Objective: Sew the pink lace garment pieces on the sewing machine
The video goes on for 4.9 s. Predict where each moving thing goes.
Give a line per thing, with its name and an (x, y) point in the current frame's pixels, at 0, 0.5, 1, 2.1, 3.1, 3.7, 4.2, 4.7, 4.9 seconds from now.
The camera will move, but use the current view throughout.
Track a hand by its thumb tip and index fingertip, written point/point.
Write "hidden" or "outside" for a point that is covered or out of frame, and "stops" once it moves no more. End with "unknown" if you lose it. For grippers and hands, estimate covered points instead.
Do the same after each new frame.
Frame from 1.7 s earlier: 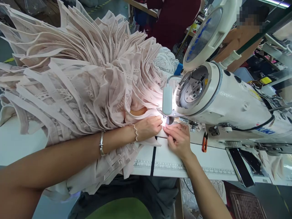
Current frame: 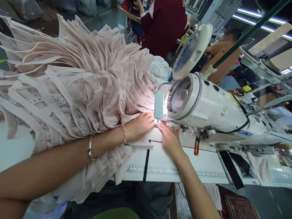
pink lace garment piece: (130, 116) (132, 115) (136, 108) (136, 108) (137, 111) hidden hidden hidden hidden
left hand: (152, 128)/(151, 128) (151, 125)/(150, 128) (153, 123)/(155, 118) (151, 124)/(151, 121) (149, 139)/(147, 143) (149, 129)/(150, 128) (152, 137)/(157, 134) (151, 136)/(155, 130) (152, 137)/(156, 132)
right hand: (165, 134)/(156, 125) (167, 130)/(162, 121) (168, 131)/(159, 125) (166, 132)/(158, 122) (160, 127)/(157, 122) (181, 133)/(178, 132) (176, 132)/(174, 131) (165, 132)/(162, 133) (165, 132)/(161, 134)

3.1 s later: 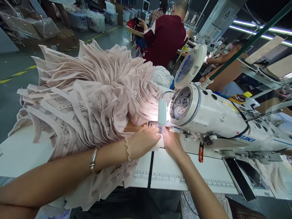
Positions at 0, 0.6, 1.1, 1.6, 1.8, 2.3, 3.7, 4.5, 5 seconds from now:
left hand: (153, 144)/(151, 148) (153, 134)/(154, 134) (156, 142)/(161, 140) (155, 141)/(159, 136) (155, 142)/(159, 137) (154, 136)/(160, 133) (160, 141)/(163, 138) (160, 139)/(163, 135) (160, 137)/(162, 134)
right hand: (163, 132)/(160, 127) (184, 139)/(181, 137) (180, 138)/(177, 137) (168, 138)/(165, 139) (168, 138)/(165, 140) (165, 135)/(164, 135) (170, 138)/(161, 130) stops

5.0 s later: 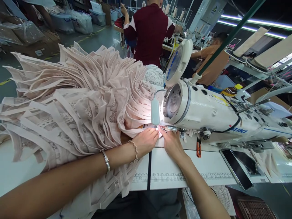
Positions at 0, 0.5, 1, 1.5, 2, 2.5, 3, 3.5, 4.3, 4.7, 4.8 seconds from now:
left hand: (157, 137)/(159, 134) (151, 133)/(153, 136) (154, 128)/(155, 131) (153, 136)/(156, 138) (153, 136)/(154, 138) (152, 135)/(154, 138) (153, 136)/(151, 139) (153, 134)/(151, 139) (155, 134)/(151, 140) (151, 135)/(152, 137) (149, 136)/(153, 137)
right hand: (167, 136)/(157, 128) (168, 136)/(158, 132) (167, 136)/(158, 130) (160, 138)/(159, 139) (162, 136)/(159, 139) (166, 140)/(157, 139) (167, 140)/(156, 137) (167, 140)/(156, 138) (167, 141)/(157, 138) (166, 139)/(157, 140) (166, 139)/(158, 141)

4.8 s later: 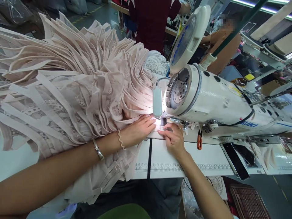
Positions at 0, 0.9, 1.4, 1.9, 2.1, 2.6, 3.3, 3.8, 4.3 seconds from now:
pink lace garment piece: (129, 120) (130, 117) (131, 115) (135, 114) (133, 114) (136, 105) stops
left hand: (150, 128)/(154, 128) (152, 128)/(154, 126) (152, 126)/(151, 126) (154, 126)/(152, 126) (151, 122)/(151, 125) (154, 122)/(154, 117) (153, 118)/(152, 119) (153, 118)/(152, 119) (148, 114)/(150, 116)
right hand: (167, 131)/(158, 133) (167, 132)/(158, 128) (168, 130)/(157, 122) (168, 126)/(160, 117) (167, 123)/(160, 119) (169, 127)/(159, 120) (169, 129)/(159, 119) (169, 130)/(159, 119) (168, 127)/(159, 119)

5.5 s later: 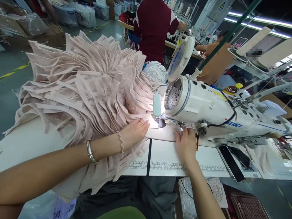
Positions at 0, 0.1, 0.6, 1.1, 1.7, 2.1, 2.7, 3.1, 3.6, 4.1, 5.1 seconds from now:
pink lace garment piece: (135, 117) (136, 117) (135, 121) (138, 119) (138, 124) (138, 126) (138, 125) (136, 126) (136, 124) stops
left hand: (143, 129)/(148, 128) (144, 127)/(145, 129) (144, 134)/(154, 134) (153, 130)/(154, 131) (151, 130)/(158, 129) (153, 136)/(158, 131) (155, 135)/(159, 131) (154, 131)/(154, 132) (157, 134)/(159, 131) (157, 132)/(160, 129) (154, 128)/(156, 128)
right hand: (177, 131)/(177, 130) (182, 132)/(180, 131) (163, 131)/(160, 132) (170, 131)/(167, 129) (161, 129)/(160, 130) (162, 129)/(160, 131) (160, 135)/(159, 127) (160, 132)/(157, 126) (165, 130)/(157, 123) stops

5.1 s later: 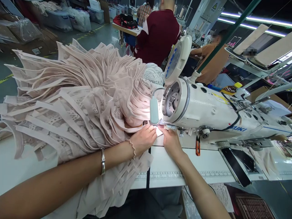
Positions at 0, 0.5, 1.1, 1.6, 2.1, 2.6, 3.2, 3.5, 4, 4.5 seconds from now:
pink lace garment piece: (131, 129) (129, 128) (129, 130) (130, 128) (129, 127) (129, 125) (132, 124) (133, 122) (135, 116) (136, 113)
left hand: (153, 134)/(154, 134) (153, 131)/(152, 132) (151, 135)/(154, 137) (152, 135)/(154, 137) (148, 137)/(154, 134) (149, 135)/(154, 133) (152, 132)/(151, 132) (152, 133)/(150, 130) (151, 127)/(151, 126) (152, 128)/(153, 125)
right hand: (166, 134)/(157, 127) (165, 135)/(156, 129) (159, 136)/(158, 139) (163, 138)/(158, 137) (166, 139)/(156, 139) (165, 139)/(155, 136) (165, 137)/(155, 130) (166, 137)/(156, 129) (166, 131)/(159, 130) (167, 134)/(158, 127)

